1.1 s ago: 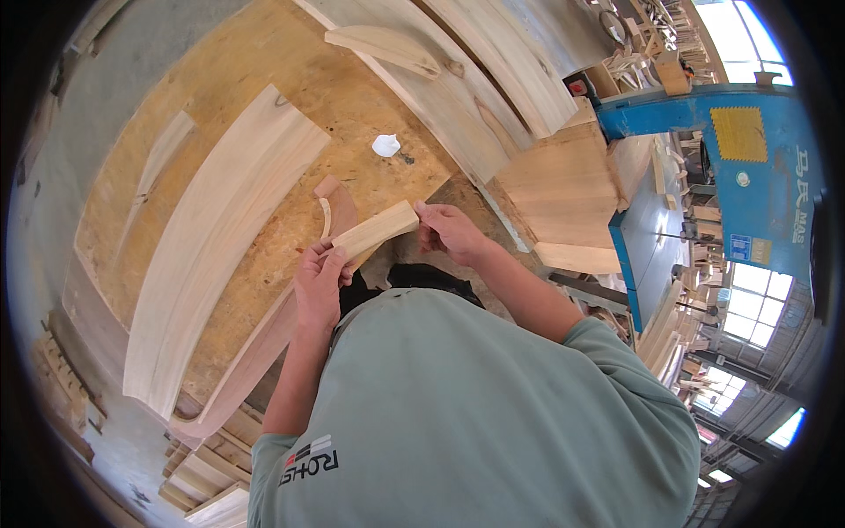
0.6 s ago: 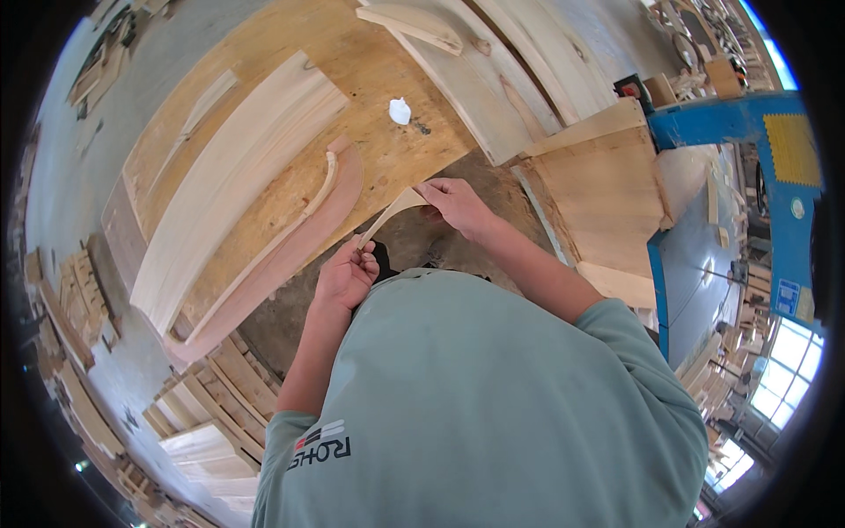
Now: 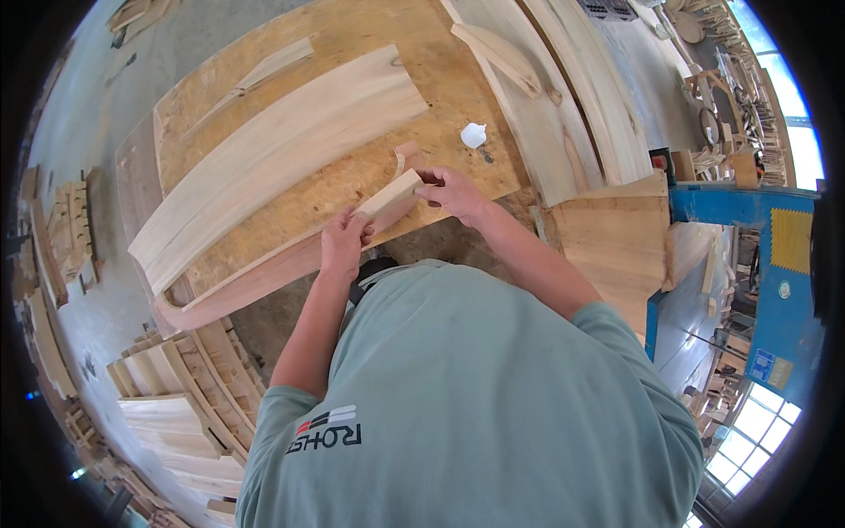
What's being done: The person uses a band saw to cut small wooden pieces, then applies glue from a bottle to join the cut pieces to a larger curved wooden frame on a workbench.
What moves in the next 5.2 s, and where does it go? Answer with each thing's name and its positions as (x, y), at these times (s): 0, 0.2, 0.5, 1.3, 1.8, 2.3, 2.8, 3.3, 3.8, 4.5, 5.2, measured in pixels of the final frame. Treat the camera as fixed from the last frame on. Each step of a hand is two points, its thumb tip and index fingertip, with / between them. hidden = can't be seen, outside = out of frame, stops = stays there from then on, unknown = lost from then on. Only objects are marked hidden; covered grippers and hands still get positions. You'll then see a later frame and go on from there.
left hand: (363, 212)/(365, 208) (368, 215)/(366, 205) (377, 223)/(378, 214) (363, 223)/(361, 214) stops
right hand: (418, 187)/(413, 176) (420, 179)/(416, 161) (414, 170)/(412, 159) (411, 175)/(414, 173) (411, 176)/(414, 174) (412, 176)/(413, 174) (413, 180)/(414, 178) stops

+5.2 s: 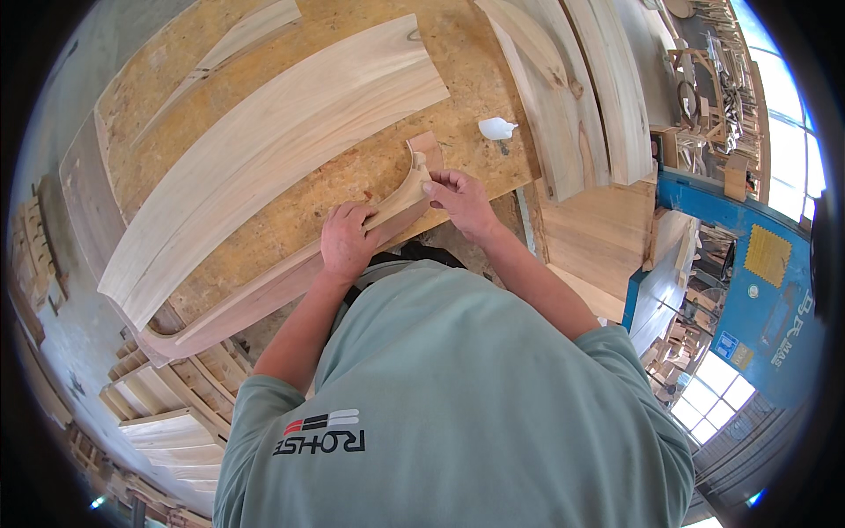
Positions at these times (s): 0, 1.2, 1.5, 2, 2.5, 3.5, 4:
small curved wooden piece: (405, 194) (401, 196) (400, 196) (403, 194) (409, 192) (388, 187) (394, 195)
left hand: (372, 227)/(370, 213) (372, 225)/(369, 213) (369, 223)/(368, 210) (368, 229)/(366, 214) (378, 226)/(375, 211) (363, 211)/(357, 206) (367, 219)/(362, 211)
right hand: (427, 184)/(426, 178) (424, 185)/(422, 178) (424, 185)/(422, 178) (425, 184)/(423, 179) (436, 179)/(432, 174) (410, 171)/(410, 169) (417, 182)/(415, 181)

